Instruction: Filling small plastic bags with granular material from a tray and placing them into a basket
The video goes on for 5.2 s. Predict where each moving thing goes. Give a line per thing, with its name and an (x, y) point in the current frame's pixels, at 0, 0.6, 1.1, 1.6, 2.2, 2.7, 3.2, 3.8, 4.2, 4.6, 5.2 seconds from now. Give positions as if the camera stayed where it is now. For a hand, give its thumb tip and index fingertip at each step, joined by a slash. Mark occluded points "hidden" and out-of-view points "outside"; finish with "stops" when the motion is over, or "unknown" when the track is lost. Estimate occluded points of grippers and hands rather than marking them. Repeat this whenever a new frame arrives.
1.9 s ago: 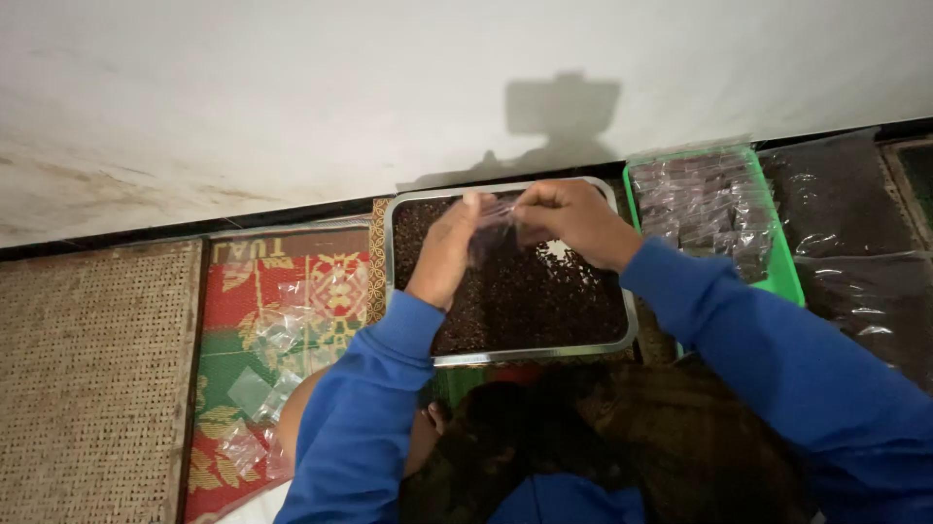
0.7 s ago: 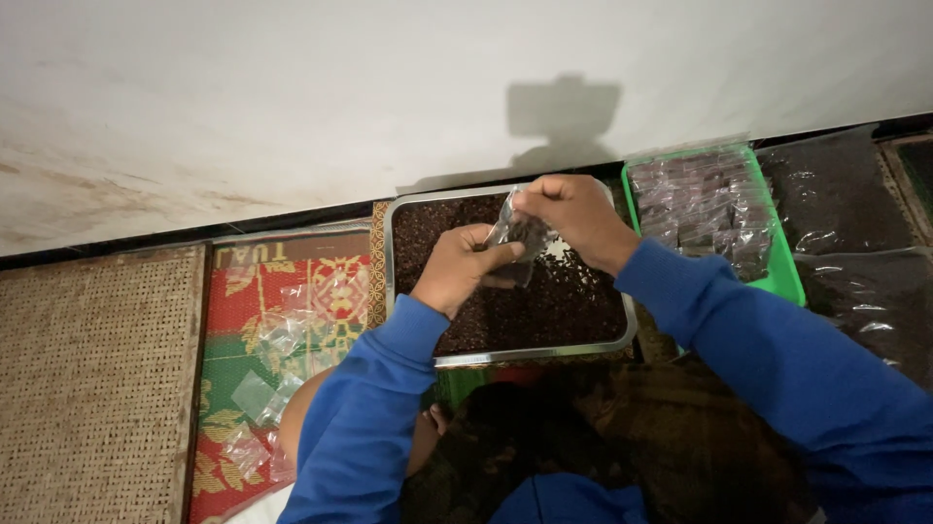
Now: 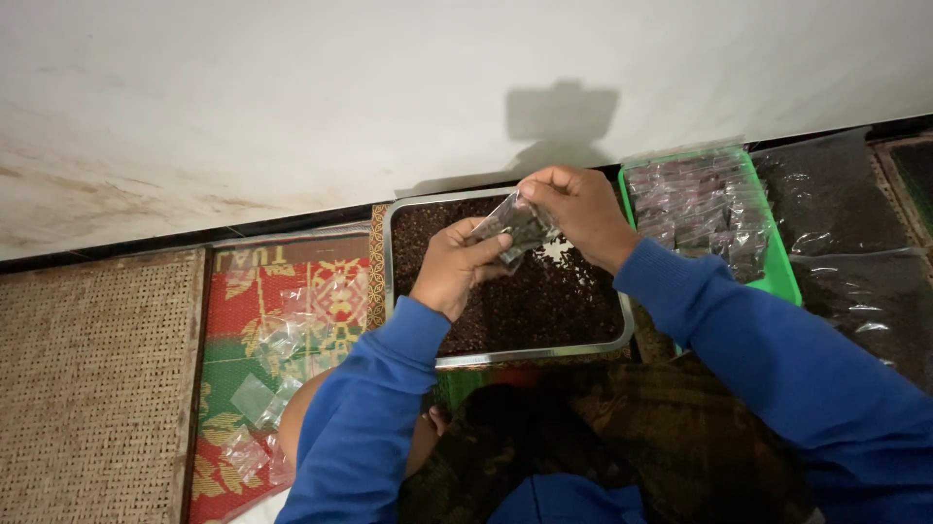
small clear plastic zip bag: (512, 230) (507, 232) (507, 235) (505, 236) (576, 183) (746, 248) (694, 286) (663, 287) (668, 297) stops
left hand: (515, 236)/(509, 226) (504, 232)/(499, 231) (501, 223)/(498, 228) (501, 238)/(484, 220) (477, 233)/(455, 199) (366, 313)/(358, 276) (371, 329)/(365, 284) (355, 342)/(350, 294) (358, 345)/(354, 296) (359, 345)/(353, 296) (365, 339)/(361, 294)
right hand: (520, 185)/(518, 187) (523, 188)/(518, 190) (523, 197)/(519, 198) (520, 195)/(518, 203) (580, 152)/(579, 155) (777, 227)/(773, 229) (719, 297)/(707, 284) (668, 286)/(650, 279) (687, 304)/(683, 293) (670, 308)/(681, 289) (673, 309)/(670, 286)

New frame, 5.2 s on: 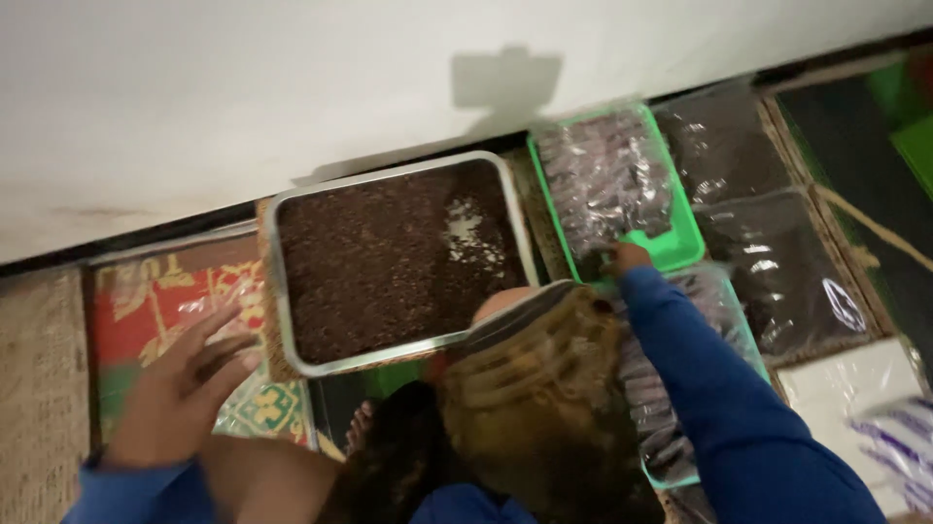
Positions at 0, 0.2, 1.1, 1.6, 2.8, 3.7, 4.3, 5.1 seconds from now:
small clear plastic zip bag: hidden hidden hidden (213, 474) (146, 464) (350, 232) (358, 209) (341, 234)
left hand: (251, 362)/(243, 311) (217, 353)/(191, 313) (264, 418)/(224, 439) (246, 446)/(249, 450) (182, 425)/(177, 446) (352, 247)/(351, 235) (330, 227)/(339, 230) (361, 233)/(367, 229)
right hand: (602, 270)/(598, 248) (603, 239)/(607, 221) (461, 300)/(445, 269) (514, 299)/(489, 268) outside (367, 199)/(366, 201) (399, 181)/(395, 191) (353, 238)/(343, 220)

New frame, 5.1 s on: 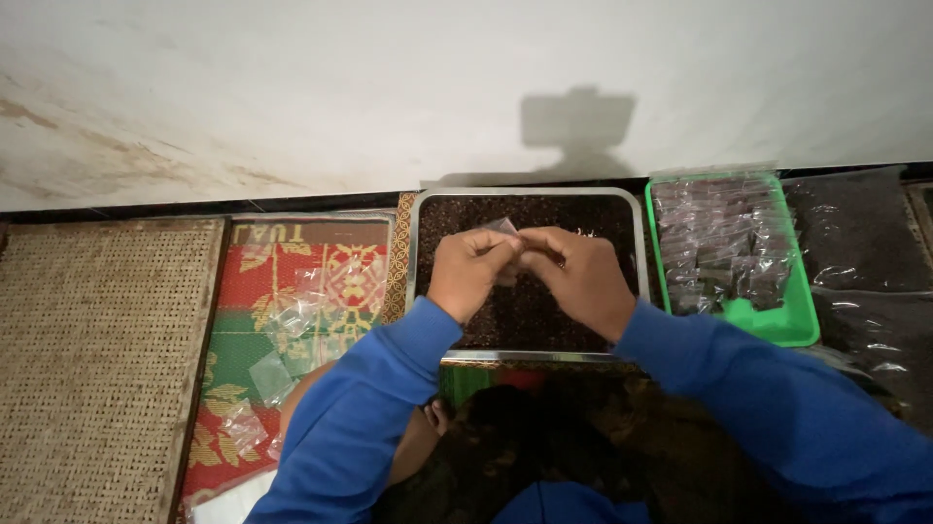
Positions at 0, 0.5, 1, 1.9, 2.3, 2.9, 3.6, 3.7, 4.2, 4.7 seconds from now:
small clear plastic zip bag: (503, 245) (512, 249) (512, 244) (514, 247) (510, 250) (525, 258) (506, 244) (508, 243) (513, 245) (534, 257)
left hand: (517, 247)/(521, 245) (516, 245)/(519, 248) (524, 244)/(524, 246) (515, 240)/(516, 222) (522, 243)/(520, 223) (520, 242)/(519, 231) (489, 228)/(495, 219) (491, 225)/(495, 217) (504, 225)/(505, 219) (528, 235)/(532, 228)
right hand: (520, 251)/(512, 233) (529, 239)/(518, 251) (517, 257)/(517, 246) (537, 246)/(519, 245) (518, 256)/(516, 251) (534, 247)/(525, 249) (546, 265)/(557, 243) (538, 297)/(548, 247) (555, 281)/(548, 267) (545, 242)/(540, 229)

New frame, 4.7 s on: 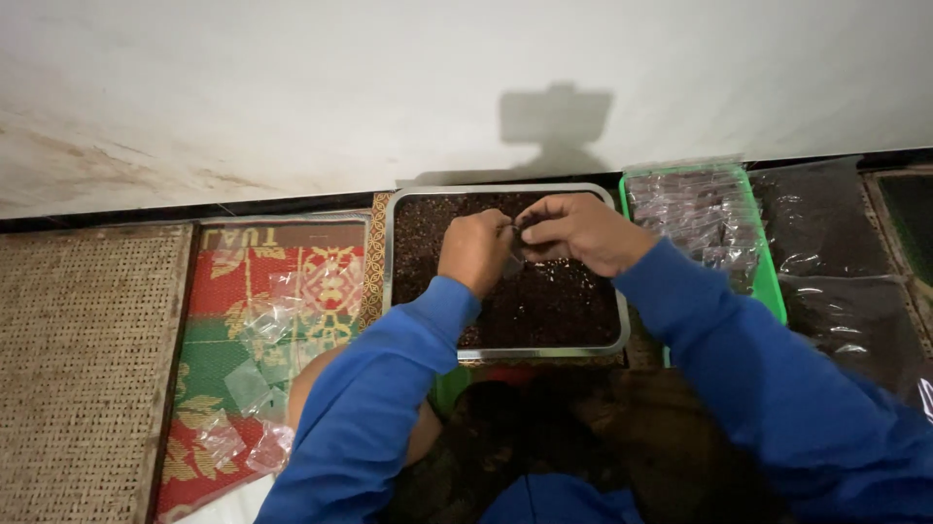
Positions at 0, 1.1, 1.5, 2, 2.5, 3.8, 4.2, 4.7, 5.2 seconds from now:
right hand: (521, 237)/(516, 224) (531, 223)/(528, 221) (533, 289)/(548, 266) (539, 284)/(533, 267) (527, 238)/(523, 224) (530, 274)/(528, 268) (522, 237)/(520, 225) (540, 230)/(521, 205) (513, 239)/(511, 240)

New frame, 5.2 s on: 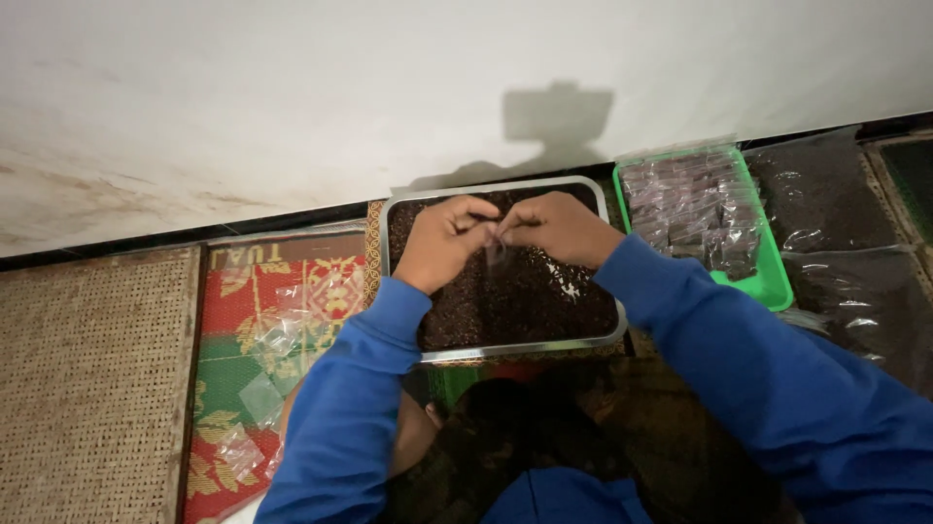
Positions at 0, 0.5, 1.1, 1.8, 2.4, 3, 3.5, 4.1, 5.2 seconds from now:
small clear plastic zip bag: (494, 243) (495, 220) (499, 223) (505, 215) (488, 214) (494, 220) (494, 219) (715, 171) (661, 282)
left hand: (493, 227)/(498, 207) (505, 220)/(503, 214) (512, 221)/(508, 212) (498, 209)/(497, 210) (503, 217)/(489, 206) (500, 220)/(491, 216) (496, 215)/(488, 213) (417, 205)/(416, 205) (411, 216)/(417, 215)
right hand: (501, 235)/(499, 236) (506, 202)/(509, 207) (516, 195)/(514, 202) (516, 189)/(523, 202) (515, 197)/(509, 205) (514, 203)/(511, 213) (515, 203)/(514, 209) (742, 156)/(744, 163) (670, 284)/(669, 279)

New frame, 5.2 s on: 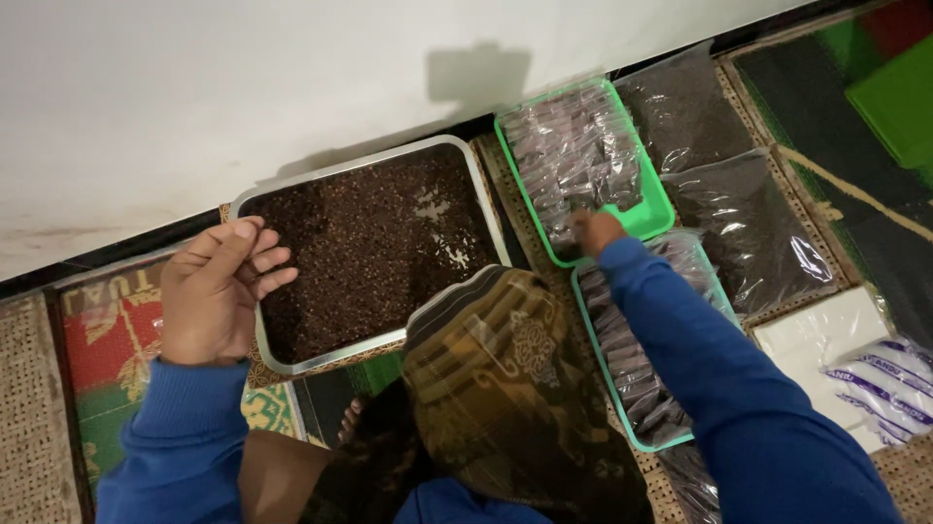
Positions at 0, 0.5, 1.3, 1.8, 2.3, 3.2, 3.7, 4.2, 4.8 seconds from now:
small clear plastic zip bag: (570, 229) (571, 240) (567, 239) (585, 212) hidden hidden hidden hidden hidden
small clear plastic zip bag: hidden hidden hidden hidden hidden (230, 393) (198, 399) (263, 229) (340, 243)
left hand: (249, 227)/(259, 224) (257, 227)/(265, 221) (254, 229)/(258, 222) (215, 229)/(212, 214) (137, 304)/(150, 315) (251, 396)/(243, 391) (196, 398)/(210, 412) (254, 249)/(264, 238) (305, 236)/(317, 232)
right hand: (578, 229)/(577, 224) (569, 256)/(580, 247) (568, 240)/(566, 213) (589, 215)/(592, 204) (406, 256)/(372, 210) (491, 313)/(461, 276) (431, 302)/(409, 276) (296, 275)/(293, 248) (360, 228)/(364, 232)

